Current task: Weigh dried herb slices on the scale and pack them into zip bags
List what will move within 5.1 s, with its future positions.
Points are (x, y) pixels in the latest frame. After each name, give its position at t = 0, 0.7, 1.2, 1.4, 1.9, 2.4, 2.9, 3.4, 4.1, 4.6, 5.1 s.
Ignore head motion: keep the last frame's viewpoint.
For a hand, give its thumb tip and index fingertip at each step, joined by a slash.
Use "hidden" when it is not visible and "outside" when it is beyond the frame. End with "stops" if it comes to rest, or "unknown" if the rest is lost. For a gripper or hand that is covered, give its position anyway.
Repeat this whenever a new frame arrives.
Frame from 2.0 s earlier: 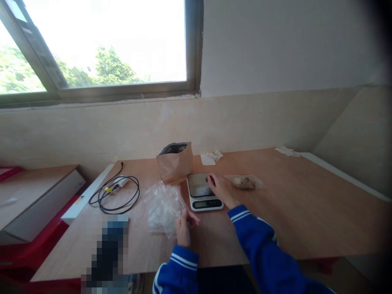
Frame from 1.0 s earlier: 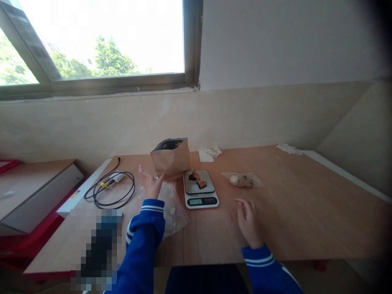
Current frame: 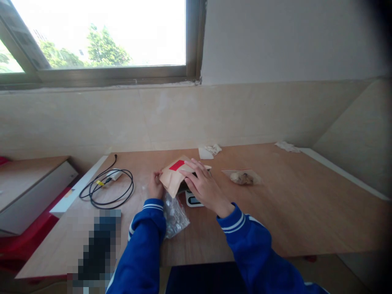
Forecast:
brown kraft paper pouch: (178, 174) (182, 177) (181, 175) (182, 176) (181, 176) (182, 176) (182, 174) (181, 174) (180, 172) (180, 169) (178, 166)
right hand: (187, 181)/(179, 172) (192, 190)/(183, 185) unknown

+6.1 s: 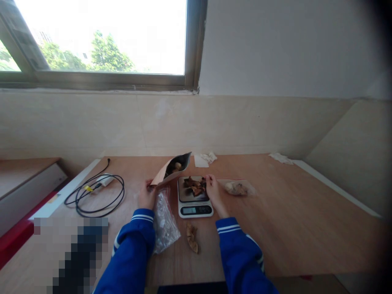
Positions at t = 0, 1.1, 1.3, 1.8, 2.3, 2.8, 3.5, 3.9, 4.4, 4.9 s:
brown kraft paper pouch: (171, 170) (168, 167) (161, 162) stops
long dried herb slice, tan and black: (192, 238) (192, 238) (192, 238) (192, 238) (192, 238) (192, 238) (192, 238) (197, 241) (197, 192) (201, 194)
small brown dried herb slice: (203, 183) (214, 195) (214, 195) (215, 199) stops
curled brown dried herb slice: hidden (196, 191) (196, 191) (196, 190) (196, 192) (224, 192) (224, 195) (224, 195) (224, 195) hidden
right hand: (207, 176)/(205, 179) (219, 188)/(216, 188) (219, 188)/(217, 187) (194, 188)/(196, 181) (192, 194)/(194, 186) (221, 190)/(224, 186) (209, 206)/(206, 201) (195, 239)/(188, 234) (203, 190)/(202, 187) (222, 202)/(219, 196)

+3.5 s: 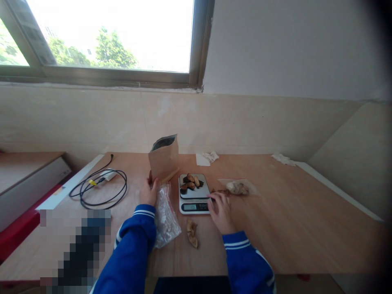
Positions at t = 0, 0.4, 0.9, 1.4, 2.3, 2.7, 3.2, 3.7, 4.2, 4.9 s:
clear zip bag: (167, 217) (167, 217) (167, 217) (167, 217) (167, 217) (167, 217) (167, 216) (167, 210) (181, 198) (180, 199)
long dried herb slice, tan and black: (192, 234) (196, 237) (198, 189) (202, 191) stops
small brown dried herb slice: (216, 196) (216, 196) (216, 196) (216, 196) (217, 198) (218, 197) (226, 203) (225, 193) stops
left hand: (157, 179)/(154, 179) (157, 179)/(154, 179) (157, 179)/(154, 179) (157, 179)/(154, 179) (157, 180)/(153, 178) (146, 183)/(146, 180) (179, 224)/(174, 203) (178, 216)/(175, 194) (192, 222)/(191, 197) (187, 222)/(187, 200)
right hand: (210, 203)/(207, 198) (195, 234)/(188, 229) (204, 188)/(203, 185) (222, 200)/(219, 194) (219, 205)/(221, 196) (217, 205)/(217, 197) (224, 205)/(224, 204) (220, 202)/(218, 202) (192, 211)/(187, 215) (187, 217)/(187, 220)

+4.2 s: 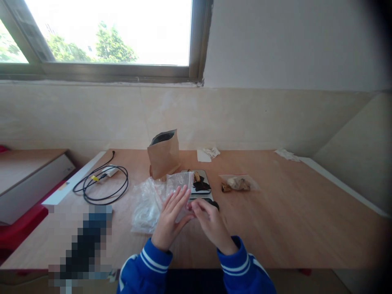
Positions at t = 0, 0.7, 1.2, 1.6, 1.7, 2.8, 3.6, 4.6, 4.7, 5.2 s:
clear zip bag: (180, 193) (179, 194) (181, 195) (183, 195) (181, 191) (172, 193) (174, 196) stops
long dried herb slice, tan and black: (202, 186) (202, 186) (202, 186) hidden hidden (200, 186) (181, 180) (173, 196) (173, 195) hidden
dark curled dried herb slice: hidden hidden hidden hidden hidden hidden hidden (192, 182) (189, 177) (173, 193)
left hand: (191, 216)/(190, 192) (186, 216)/(186, 194) (183, 213)/(186, 195) (171, 200)/(172, 185) (171, 196)/(170, 183) (168, 194)/(162, 183) (174, 200)/(167, 189) (173, 203)/(165, 191) stops
right hand: (191, 205)/(186, 210) (186, 211)/(185, 214) (190, 206)/(187, 209) (205, 197)/(201, 203) (208, 195)/(202, 201) (209, 189)/(205, 187) (187, 177)/(187, 176) (195, 185)/(192, 179) (198, 182)/(195, 175) (194, 188)/(185, 177)

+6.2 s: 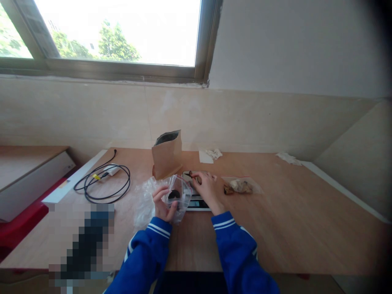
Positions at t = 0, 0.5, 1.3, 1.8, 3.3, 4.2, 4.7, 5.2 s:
clear zip bag: (178, 198) (176, 199) (177, 199) (175, 197) (180, 197) (195, 205) (199, 206) (199, 206)
orange-brown dried herb slice: (190, 178) (187, 184) (184, 197) (183, 195) hidden hidden hidden hidden
pale tan dried herb slice: hidden hidden (201, 181) (188, 176) hidden hidden hidden hidden
left hand: (174, 202)/(167, 192) (174, 201)/(166, 193) (173, 202)/(166, 193) (171, 200)/(164, 192) (160, 195)/(153, 181) (175, 193)/(177, 197) (178, 195)/(180, 197) (179, 194)/(180, 197)
right hand: (195, 178)/(193, 177) (194, 180)/(191, 180) (202, 184)/(200, 183) (194, 174)/(193, 175) (190, 187)/(182, 183) (213, 195)/(210, 195) (223, 196)/(215, 194) (222, 199)/(217, 197)

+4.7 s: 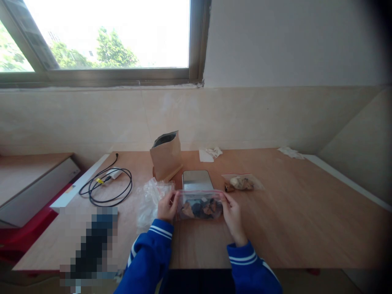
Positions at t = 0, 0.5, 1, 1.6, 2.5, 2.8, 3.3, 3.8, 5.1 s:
left hand: (178, 195)/(180, 197) (179, 194)/(180, 196) (179, 194)/(180, 198) (181, 196)/(181, 195) (186, 200)/(185, 197) (186, 199)/(186, 198) (187, 199)/(185, 201) (189, 200)/(187, 198) (190, 204)/(190, 204)
right hand: (223, 194)/(215, 192) (222, 198)/(218, 195) (223, 199)/(218, 197) (217, 201)/(216, 197) (217, 200)/(215, 198) (216, 201)/(214, 199) (217, 201)/(215, 200) (214, 204)/(210, 202) (211, 205)/(209, 204)

